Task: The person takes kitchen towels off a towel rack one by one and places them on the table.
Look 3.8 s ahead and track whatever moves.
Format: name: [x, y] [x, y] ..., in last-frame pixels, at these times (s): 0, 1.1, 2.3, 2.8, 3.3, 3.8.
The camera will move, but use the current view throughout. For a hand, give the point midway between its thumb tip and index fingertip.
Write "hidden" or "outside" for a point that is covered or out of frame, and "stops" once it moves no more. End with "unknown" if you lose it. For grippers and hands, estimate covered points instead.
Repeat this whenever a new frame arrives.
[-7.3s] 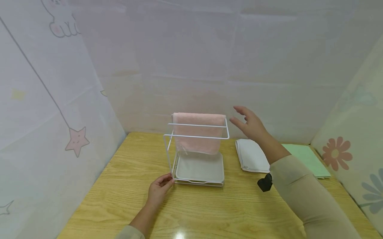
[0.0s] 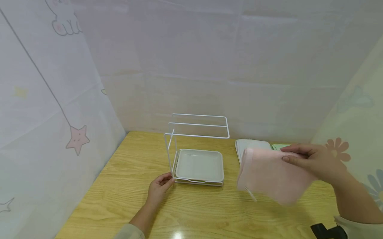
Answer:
pink kitchen towel: hidden [272, 213] [268, 204] [268, 204] [266, 202] [269, 200]

